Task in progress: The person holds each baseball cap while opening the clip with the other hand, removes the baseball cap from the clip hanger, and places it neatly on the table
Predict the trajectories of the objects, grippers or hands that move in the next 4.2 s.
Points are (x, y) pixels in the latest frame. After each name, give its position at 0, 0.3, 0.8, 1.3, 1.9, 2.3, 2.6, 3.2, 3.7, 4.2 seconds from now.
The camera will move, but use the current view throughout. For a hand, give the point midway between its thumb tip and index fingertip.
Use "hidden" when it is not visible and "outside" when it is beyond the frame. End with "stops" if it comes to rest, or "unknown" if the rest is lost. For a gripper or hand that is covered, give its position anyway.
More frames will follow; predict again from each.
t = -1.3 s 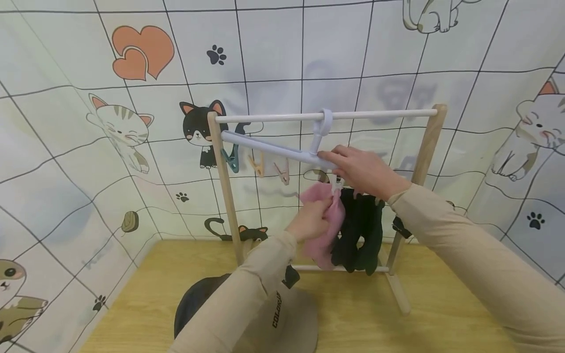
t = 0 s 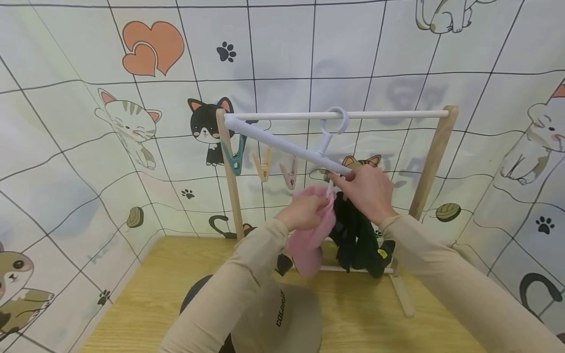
pink baseball cap: (311, 233) (311, 234) (314, 238) (319, 271) (315, 269) (314, 280) (309, 289) (302, 299) (300, 307) (302, 311)
left hand: (327, 213) (325, 210) (323, 210) (323, 229) (313, 236) (307, 249) (298, 261) (277, 283) (267, 300) (265, 307)
right hand: (341, 182) (340, 183) (338, 180) (339, 178) (339, 180) (341, 181) (349, 184) (373, 177) stops

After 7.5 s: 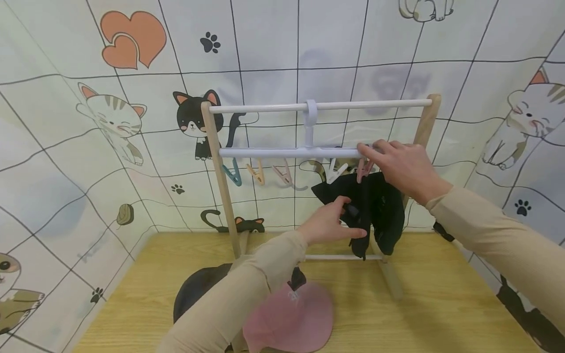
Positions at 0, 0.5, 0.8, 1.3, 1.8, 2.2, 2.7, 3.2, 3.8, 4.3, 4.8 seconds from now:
black baseball cap: (353, 208) (353, 211) (349, 217) (347, 228) (352, 233) (354, 234) (349, 233) (347, 233) (334, 236) (326, 242) (328, 267)
lavender clip hanger: (309, 152) (310, 152) (311, 152) (310, 153) (312, 155) (313, 155) (311, 155) (315, 157) (324, 156) stops
left hand: (362, 217) (371, 205) (362, 200) (357, 200) (363, 201) (364, 201) (357, 203) (358, 206) (345, 210) (332, 215) (334, 233)
right hand: (374, 154) (374, 155) (373, 157) (387, 161) (381, 173) (378, 175) (363, 171) (356, 173) (353, 174) (346, 178) (351, 176)

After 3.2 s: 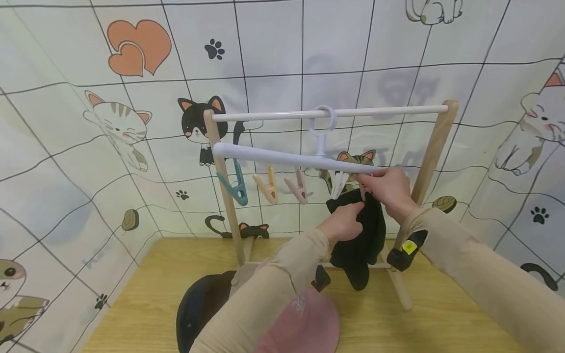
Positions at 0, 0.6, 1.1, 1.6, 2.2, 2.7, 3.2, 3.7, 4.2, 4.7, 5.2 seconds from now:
black baseball cap: (353, 241) (340, 244) (331, 250) (335, 277) (329, 287) (315, 303) (316, 313) (312, 317) stops
left hand: (364, 213) (351, 216) (338, 222) (340, 241) (328, 253) (309, 273) (300, 283) (288, 278) (280, 271) stops
right hand: (362, 179) (360, 179) (352, 184) (358, 181) (362, 183) (360, 184) (361, 185) (370, 186) (382, 177) (375, 183) (375, 178)

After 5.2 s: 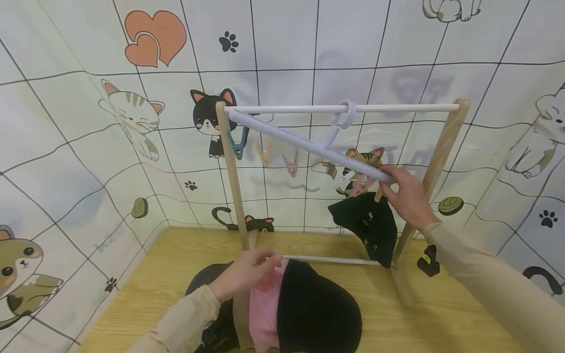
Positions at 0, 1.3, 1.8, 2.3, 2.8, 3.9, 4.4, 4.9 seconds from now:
dark green baseball cap: (370, 224) (370, 224) (370, 224) (370, 224) (388, 227) (394, 241) (394, 240) (387, 249)
left hand: (284, 262) (314, 244) (345, 236) (369, 233) (401, 237) (397, 229) (397, 229) (386, 230)
right hand: (384, 176) (400, 170) (402, 174) (401, 174) (396, 176) (409, 190) (403, 180) (402, 169)

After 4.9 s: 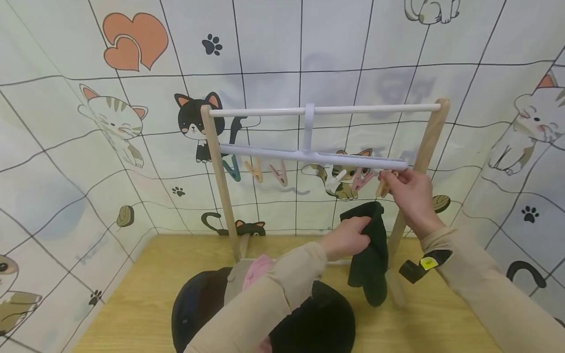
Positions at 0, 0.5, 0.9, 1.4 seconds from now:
dark green baseball cap: (370, 253) (336, 279) (330, 293) (328, 308)
left hand: (375, 231) (337, 248) (316, 265) (308, 289)

